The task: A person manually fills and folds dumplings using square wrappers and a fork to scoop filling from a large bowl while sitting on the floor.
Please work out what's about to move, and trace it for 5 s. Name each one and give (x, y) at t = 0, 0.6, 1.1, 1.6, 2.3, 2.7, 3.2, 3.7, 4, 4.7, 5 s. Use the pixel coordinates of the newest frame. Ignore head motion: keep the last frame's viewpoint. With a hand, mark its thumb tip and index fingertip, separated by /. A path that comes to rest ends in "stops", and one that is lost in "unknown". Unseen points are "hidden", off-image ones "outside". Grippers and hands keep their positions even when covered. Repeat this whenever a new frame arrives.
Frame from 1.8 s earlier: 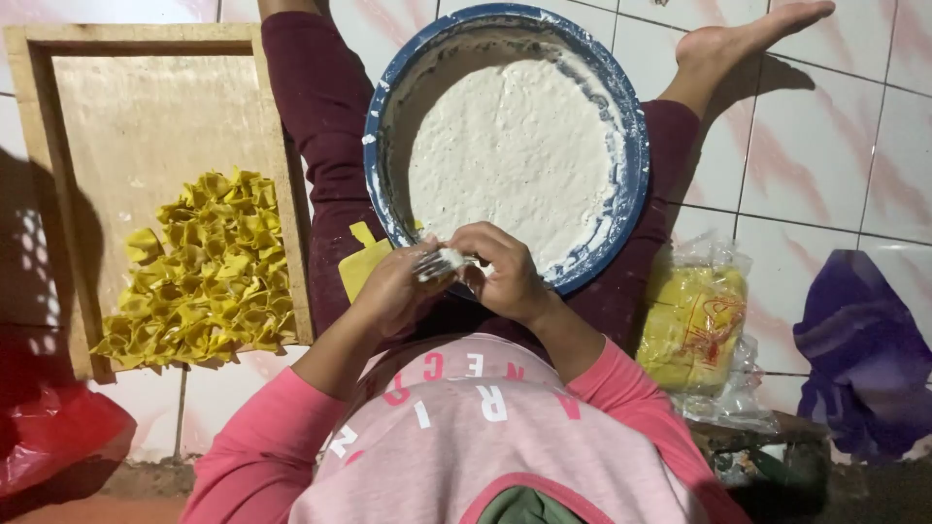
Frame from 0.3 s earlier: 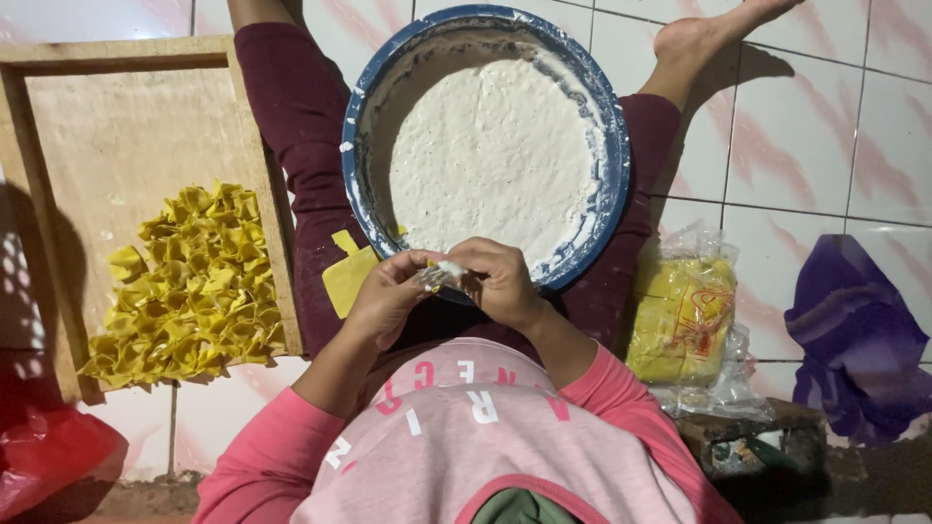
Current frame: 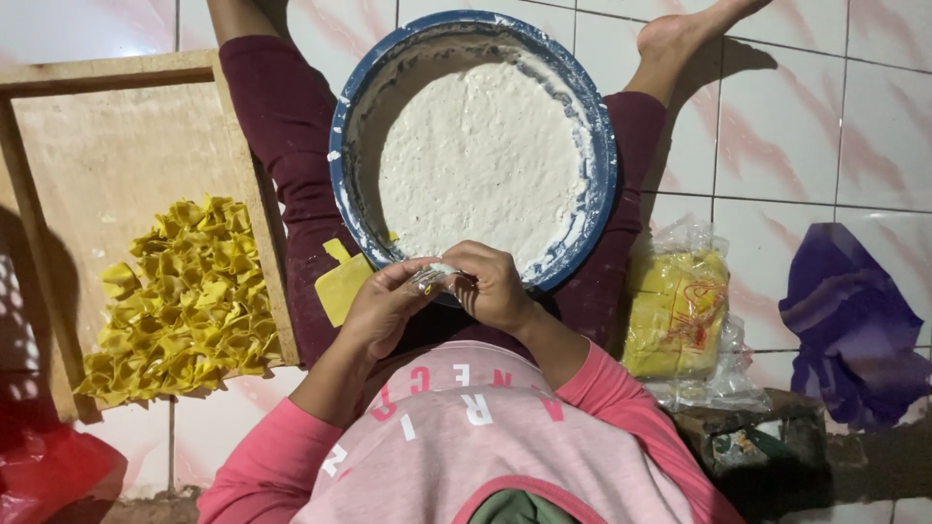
metal fork: (449, 275) (477, 263) (454, 238) (450, 241) (466, 267) (473, 240) stops
folded yellow dumpling: (430, 287) (440, 270) (446, 263) (453, 250) (441, 267) (296, 269) (87, 320) (93, 320) hidden hidden hidden
left hand: (432, 284)/(435, 262) (432, 273)/(434, 259) (429, 275)/(427, 263) (439, 270)/(442, 250) (449, 280)/(446, 263) (331, 259)/(317, 260) (96, 311)/(84, 318) (104, 315)/(86, 323) (136, 266)/(117, 277) (131, 289)/(140, 283) (138, 280)/(133, 261)
right hand: (438, 272)/(433, 271) (458, 266)/(457, 261) (456, 268)/(460, 268) (441, 268)/(454, 257) (453, 275)/(455, 269) (469, 264)/(467, 257) stops

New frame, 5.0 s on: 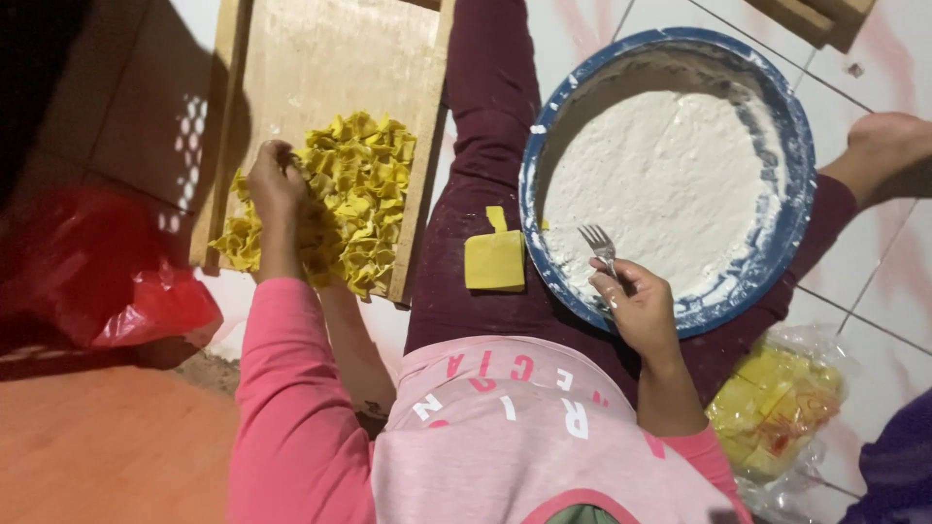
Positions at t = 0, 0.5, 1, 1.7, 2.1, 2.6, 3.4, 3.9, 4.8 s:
metal fork: (604, 255) (600, 278) (599, 277) (593, 280) (580, 283) (529, 239) (537, 244) (569, 248) (552, 255)
yellow dumpling wrapper: (494, 261) (494, 261) (494, 261) (494, 261) (514, 248) (517, 245) (482, 240) (544, 276) (531, 255)
left hand: (290, 169)/(293, 151) (516, 281)/(521, 262) (518, 277)/(510, 270) (526, 278)/(516, 280) (517, 266)/(512, 264) (512, 260)/(512, 262) (433, 223)/(439, 225) (494, 249)/(497, 250) (490, 234)/(512, 232)
right hand: (592, 280)/(592, 267) (616, 291)/(607, 278) (621, 288)/(609, 276) (613, 298)/(603, 296) (592, 294)/(583, 290) (515, 270)/(532, 252) (529, 271)/(540, 257) (544, 281)/(568, 266) (568, 275)/(561, 261)

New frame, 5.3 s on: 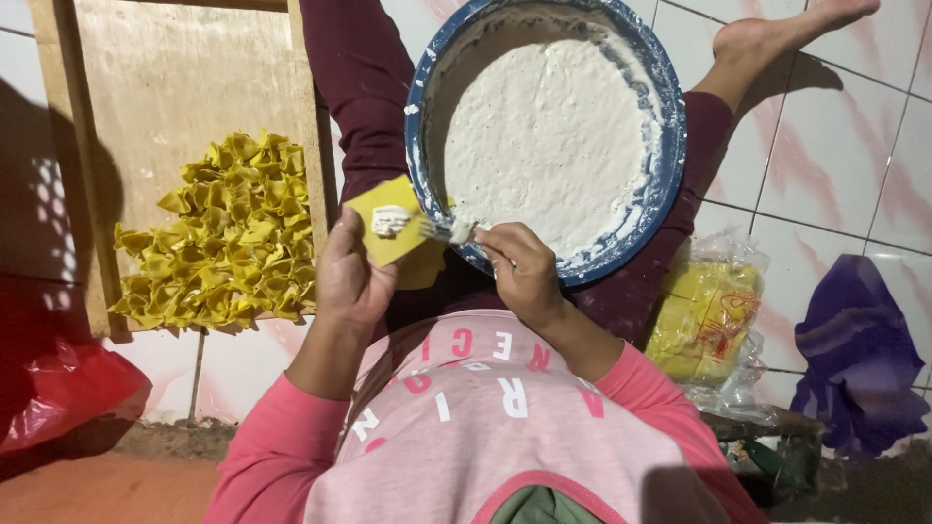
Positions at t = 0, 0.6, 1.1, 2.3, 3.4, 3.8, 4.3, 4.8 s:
metal fork: (457, 233) (450, 264) (468, 241) (466, 244) (479, 237) (487, 249) (475, 233) (466, 230)
yellow dumpling wrapper: (389, 220) (441, 244) (442, 256) (446, 264) (441, 253) (440, 253) (446, 247) (443, 239)
left hand: (345, 213)/(366, 199) (420, 230)/(442, 245) (423, 248)/(445, 227) (448, 261)/(448, 248) (427, 245)/(428, 244) (429, 247)/(426, 247) (407, 241)/(410, 246) (446, 268)/(439, 263)
right hand: (484, 244)/(472, 234) (456, 258)/(453, 255) (456, 256)/(462, 248) (455, 260)/(457, 260) (459, 265)/(458, 243) (461, 255)/(462, 256) (458, 259)/(464, 266) (446, 256)/(453, 264)

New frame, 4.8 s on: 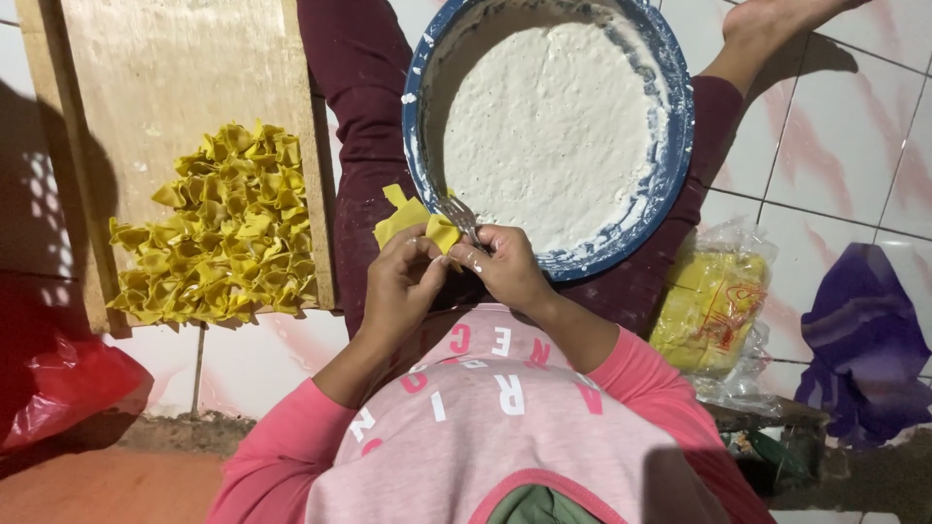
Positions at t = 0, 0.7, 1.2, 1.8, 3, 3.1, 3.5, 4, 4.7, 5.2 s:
metal fork: (466, 224) (497, 194) (503, 204) (493, 218) (532, 200) (531, 202) (533, 208) (546, 207) (495, 237) (512, 224)
yellow dumpling wrapper: (443, 233) (461, 238) (463, 238) (462, 236) (502, 215) (501, 214) (505, 216) (514, 213) (472, 232) (416, 226)
yellow dumpling wrapper: hidden (435, 253) (431, 251) (421, 242) stops
left hand: (446, 262)/(439, 258) (419, 260)/(417, 259) (408, 255)/(404, 255) (405, 244)/(399, 242) outside/(592, 485) (572, 509)/(599, 498) (577, 500)/(608, 489) (533, 343)/(547, 344) (455, 198)/(483, 209) (384, 208)/(416, 206)
right hand: (446, 251)/(453, 258) (483, 221)/(476, 224) (478, 226)/(485, 220) (468, 237)/(475, 231) (515, 222)/(520, 220) (515, 223)/(518, 221) (517, 229)/(520, 225) (518, 221)/(526, 220) (496, 247)/(492, 230) (546, 231)/(537, 232)

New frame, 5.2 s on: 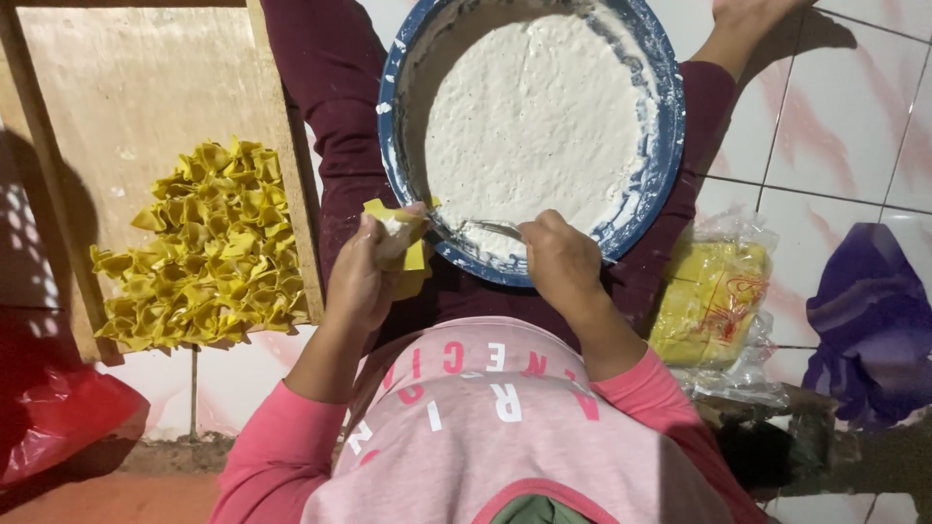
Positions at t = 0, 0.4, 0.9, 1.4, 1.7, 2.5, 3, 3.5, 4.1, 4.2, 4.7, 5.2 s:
metal fork: (498, 227) (498, 243) (470, 244) (472, 239) (466, 266) (469, 243) (479, 242) (464, 263) (490, 239) (498, 234) (491, 228) (491, 252)
yellow dumpling wrapper: (400, 234) (383, 236) (419, 244) (410, 228) (442, 238) (451, 268) (454, 260) (454, 266) (459, 263) (462, 261) (471, 248) (469, 254)
left hand: (367, 218)/(400, 214) (356, 225)/(387, 206) (376, 219)/(418, 214) (376, 213)/(412, 192) (400, 219)/(445, 206) (445, 235)/(471, 236) (441, 254)/(458, 239) (463, 268)/(461, 246) (451, 252)/(459, 244) (456, 254)/(460, 247) (464, 260)/(472, 234) (470, 270)/(473, 235)
right hand: (531, 233)/(524, 234) (521, 249)/(516, 257) (498, 254)/(488, 245) (508, 250)/(496, 241) (464, 269)/(460, 250) (460, 268)/(464, 249) (472, 252)/(475, 253) (461, 265)/(460, 263) (489, 258)/(492, 261) (483, 252)/(484, 258) (465, 256)/(479, 247) (475, 252)/(475, 256)

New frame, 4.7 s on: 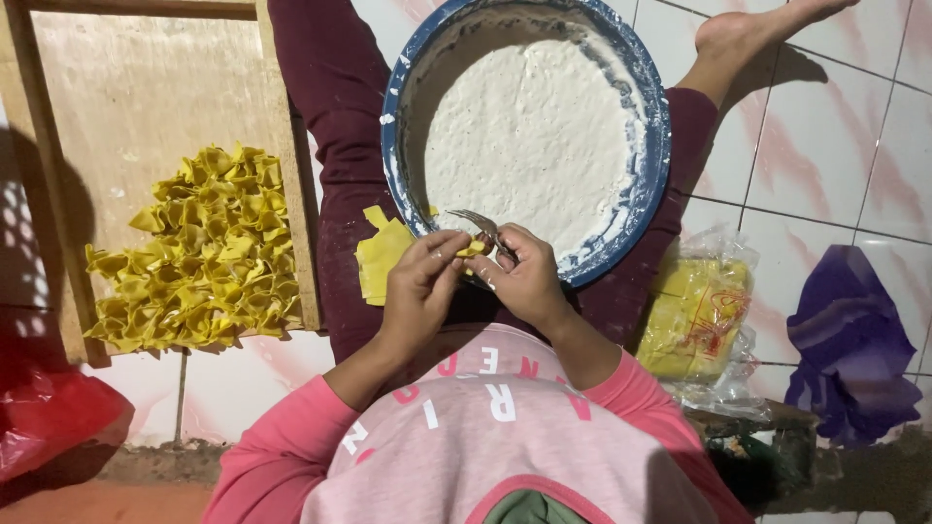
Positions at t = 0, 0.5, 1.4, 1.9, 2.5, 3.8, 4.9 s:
metal fork: (488, 233) (488, 256) (503, 223) (503, 224) (511, 230) (491, 232) (461, 242)
yellow dumpling wrapper: (470, 250) (468, 256) (117, 284) (93, 278) (96, 285) stops
yellow dumpling wrapper: (380, 259) (380, 259) (380, 259) (380, 259) (399, 249) (401, 240) (427, 238)
left hand: (462, 264)/(470, 238) (467, 274)/(471, 239) (147, 263)/(141, 268) (104, 267)/(92, 275) (406, 277)/(405, 265) (379, 234)/(389, 228) (399, 224)/(423, 205)
right hand: (462, 260)/(476, 251) (472, 256)/(472, 260) (492, 245)/(497, 252) (491, 246)/(498, 253) (514, 247)/(515, 230) (523, 249)/(510, 240) (482, 254)/(472, 242)

